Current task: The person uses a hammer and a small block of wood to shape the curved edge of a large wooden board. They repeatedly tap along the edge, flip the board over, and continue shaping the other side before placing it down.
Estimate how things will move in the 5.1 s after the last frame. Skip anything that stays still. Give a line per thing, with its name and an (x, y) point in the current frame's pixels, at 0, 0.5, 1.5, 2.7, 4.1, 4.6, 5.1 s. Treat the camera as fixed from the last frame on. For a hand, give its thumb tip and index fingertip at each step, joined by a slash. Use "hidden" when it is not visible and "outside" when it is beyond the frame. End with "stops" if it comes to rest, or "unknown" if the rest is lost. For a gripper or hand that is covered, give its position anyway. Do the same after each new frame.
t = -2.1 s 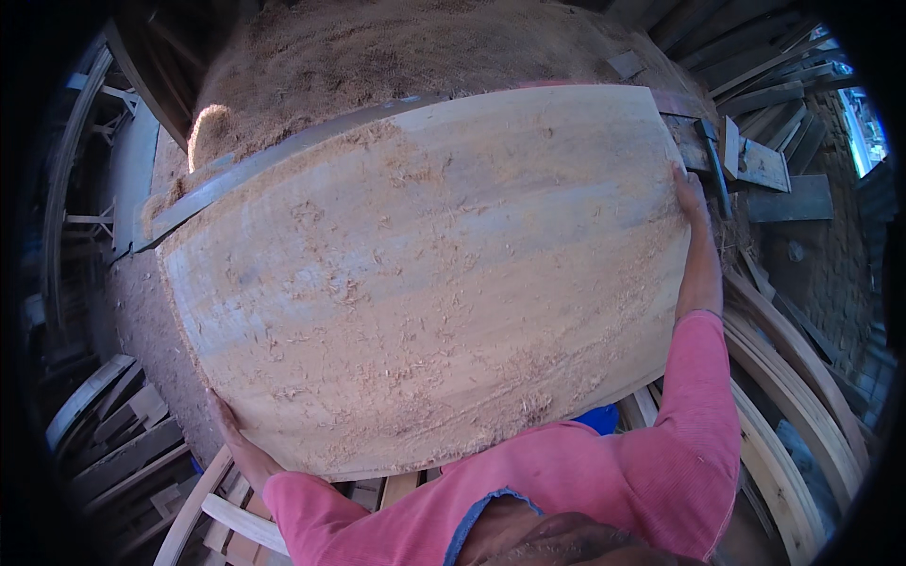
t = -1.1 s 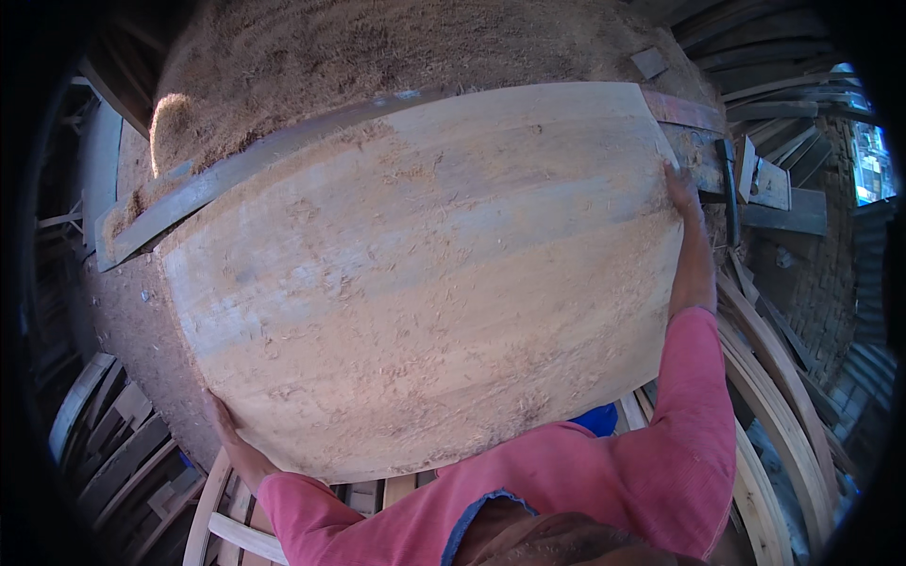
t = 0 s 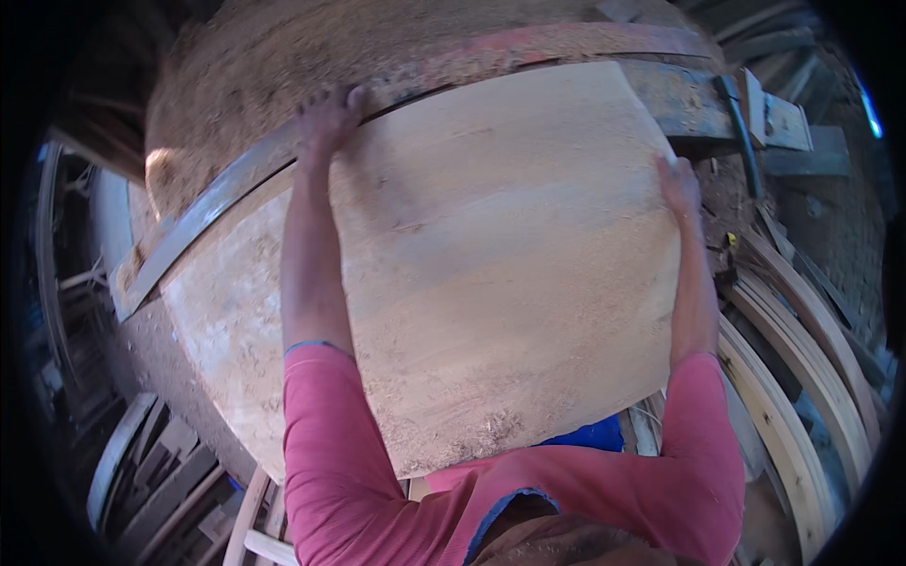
large curved wooden board: (439, 262) (389, 290) (423, 279) (423, 262) (425, 261) (437, 286) (486, 286)
left hand: (367, 87)/(349, 82) (267, 202)/(242, 185) unknown
right hand: (664, 157)/(679, 168) (674, 142)/(684, 152) (670, 101)/(683, 113) (698, 166)/(712, 179) (716, 268)/(719, 281) (721, 288)/(725, 298) (723, 275)/(724, 283)

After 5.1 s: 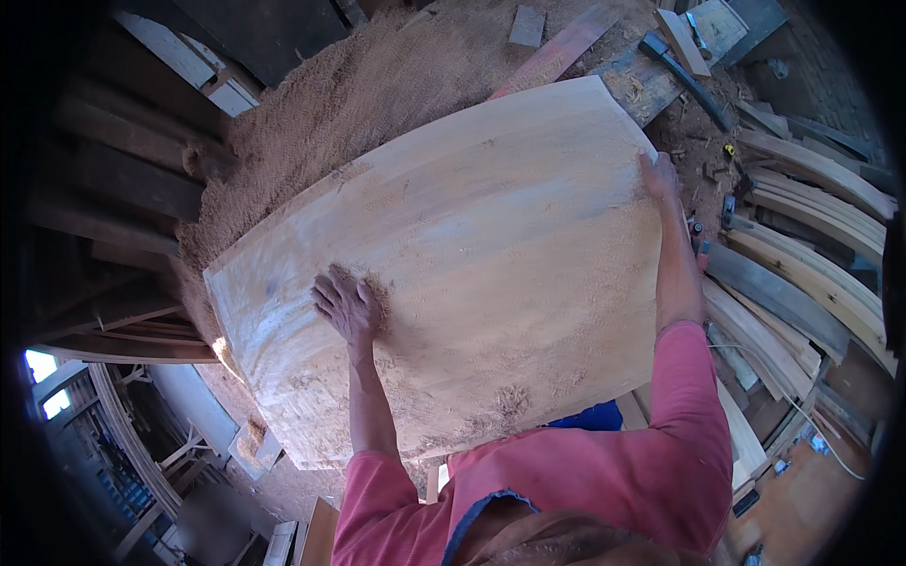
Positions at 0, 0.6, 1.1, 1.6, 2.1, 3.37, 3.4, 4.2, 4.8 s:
large curved wooden board: (453, 269) (466, 279) (470, 267) (522, 210) (539, 173) (509, 184) (509, 185) (510, 183) (486, 228)
left hand: (359, 283)/(326, 271) (354, 278)/(322, 266) (506, 222)/(471, 193) (543, 143)/(509, 120) (544, 147)/(509, 125) (558, 137)/(515, 126) (558, 137)/(515, 126) (559, 136)/(517, 123) (554, 132)/(519, 116)
right hand: (643, 152)/(659, 159) (669, 231)/(682, 230) (663, 268)/(658, 275) (628, 177)/(625, 189) (619, 158)/(617, 173) (596, 77)/(593, 69) stops

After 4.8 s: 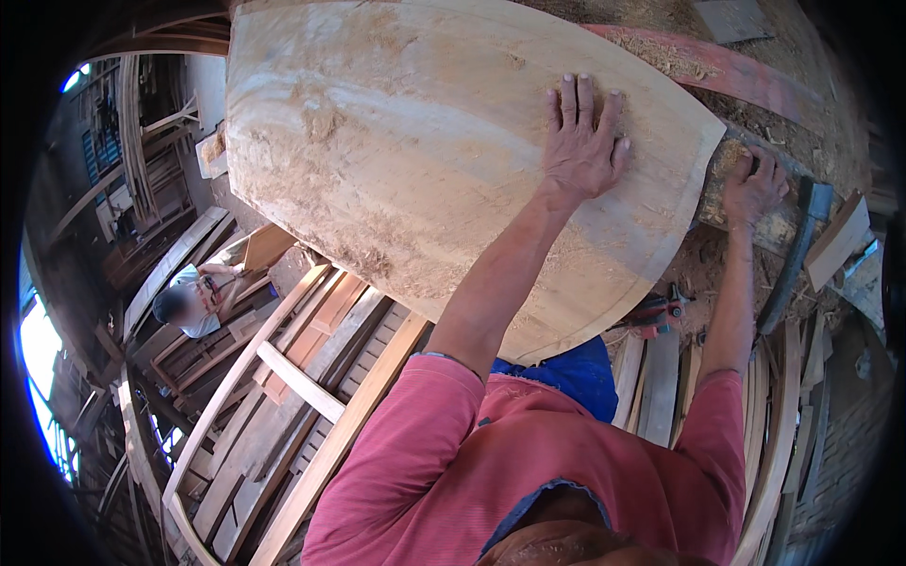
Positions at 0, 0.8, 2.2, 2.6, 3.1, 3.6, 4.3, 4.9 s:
large curved wooden board: (453, 163) (474, 151) (481, 159) (465, 151) (463, 147) (470, 157) (444, 142) (444, 142)
left hand: (626, 144)/(612, 92) (624, 141)/(608, 90) (619, 134)/(603, 82) (622, 128)/(606, 77) (619, 123)/(601, 74) (616, 126)/(599, 76) (619, 130)/(597, 74) (614, 155)/(604, 86)
right hand: (747, 154)/(753, 146) (747, 152)/(753, 148) (670, 248)/(678, 232) (639, 262)/(636, 264) (733, 217)/(755, 212) (760, 180)/(779, 171) stops

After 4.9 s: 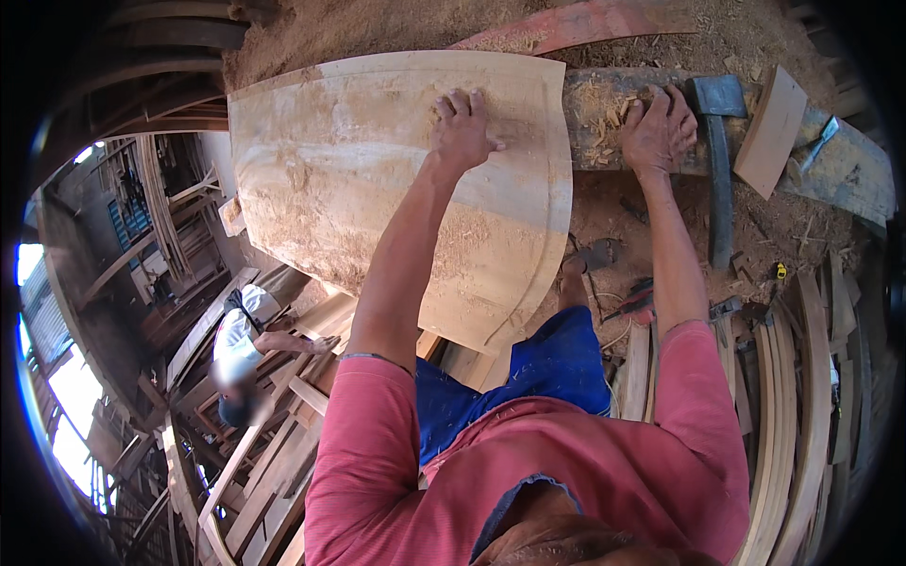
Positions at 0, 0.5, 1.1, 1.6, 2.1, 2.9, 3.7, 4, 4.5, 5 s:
left hand: (500, 143)/(473, 91) (504, 147)/(486, 100) (509, 147)/(493, 94) (528, 140)/(521, 65) (518, 126)/(508, 60) (449, 299)/(442, 296) (438, 253)/(428, 243) (490, 131)/(483, 117) (519, 99)/(526, 55) (525, 85)/(535, 43)
right hand: (641, 104)/(657, 88) (639, 102)/(657, 86) (640, 104)/(658, 88) (643, 115)/(662, 99) (583, 151)/(606, 139) (566, 201)/(568, 210) (570, 192)/(580, 202) (574, 198)/(581, 209) (572, 197)/(579, 202) (589, 186)/(598, 187)

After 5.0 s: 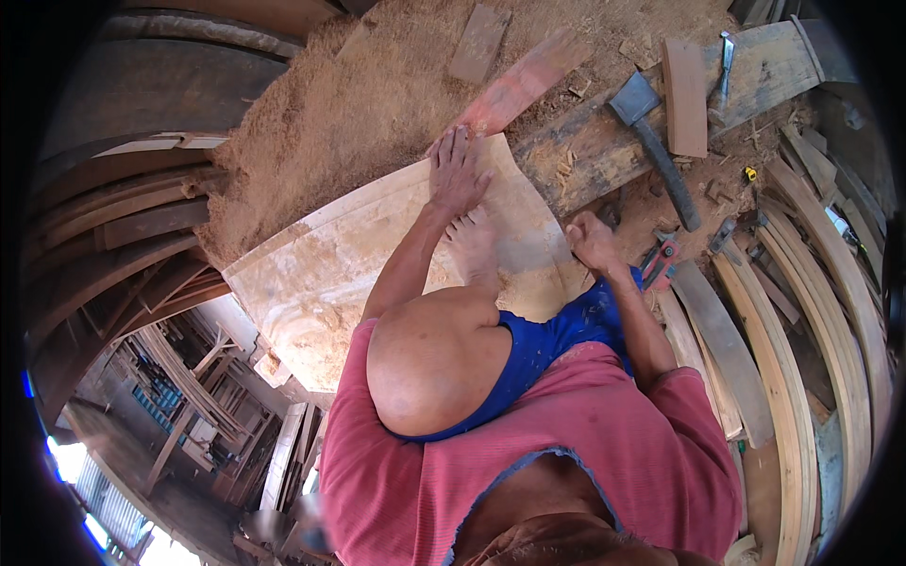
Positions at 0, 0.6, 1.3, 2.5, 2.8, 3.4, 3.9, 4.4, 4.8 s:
dark hammer: (651, 136) (644, 127) (627, 140) (629, 140) (629, 138) (749, 270) (747, 317) (743, 339) (739, 355)
wooden-handled chisel: (723, 74) (723, 74) (721, 77) (480, 98) (500, 117) (494, 126) (493, 130) stops
left hand: (487, 172)/(477, 133) (451, 167)/(430, 138) (458, 174)/(429, 146) (517, 121)/(501, 91) (531, 134)/(516, 110) (527, 137)/(508, 125) (523, 144)/(506, 127) stops
right hand: (573, 227)/(579, 222) (641, 144)/(647, 123) (706, 99)/(726, 85) (617, 172)/(643, 152) (620, 178)/(626, 174) (650, 283)/(660, 256) (649, 304)/(669, 280) (651, 303)/(667, 285) (663, 299)/(682, 276)

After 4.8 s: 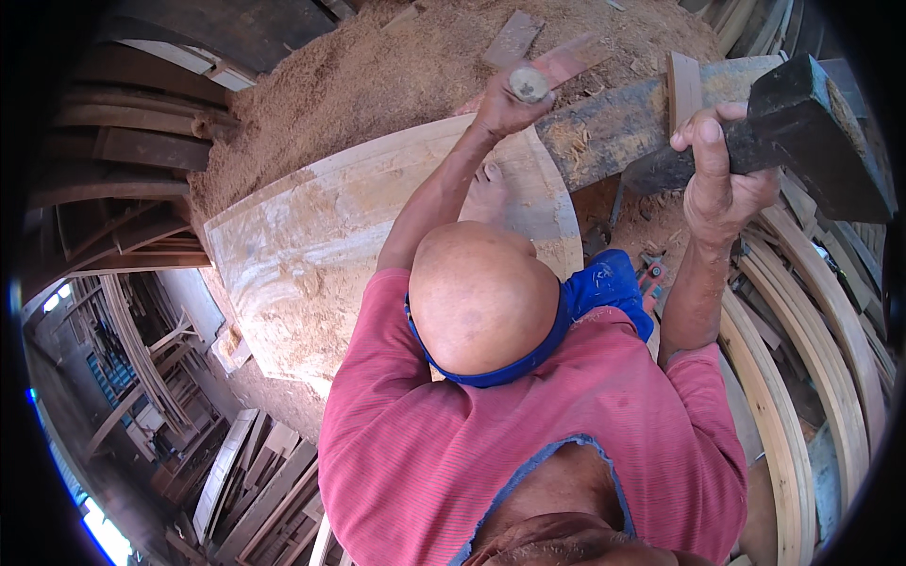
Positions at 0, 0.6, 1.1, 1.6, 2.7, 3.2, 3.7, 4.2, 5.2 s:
dark hammer: (776, 141) (613, 75) (673, 123) (733, 102) stops
wooden-handled chisel: (527, 86) (518, 115) (445, 121) hidden hidden hidden (409, 265) (632, 101) (708, 97)
left hand: (553, 100)/(541, 85) (549, 127)/(540, 110) (461, 132)/(446, 117) (486, 180)/(482, 174) (494, 168)/(479, 168) (488, 286)/(477, 287) (419, 249)/(397, 240) (559, 141)/(546, 66) (495, 170)/(477, 166)
right hand: (707, 121)/(715, 105) (597, 94)/(605, 80) (653, 135)/(656, 134) (719, 105)/(724, 111) (677, 203)/(685, 191) (661, 217)/(662, 214) (642, 163)/(631, 163) (622, 64)/(606, 71) (676, 134)/(679, 116)

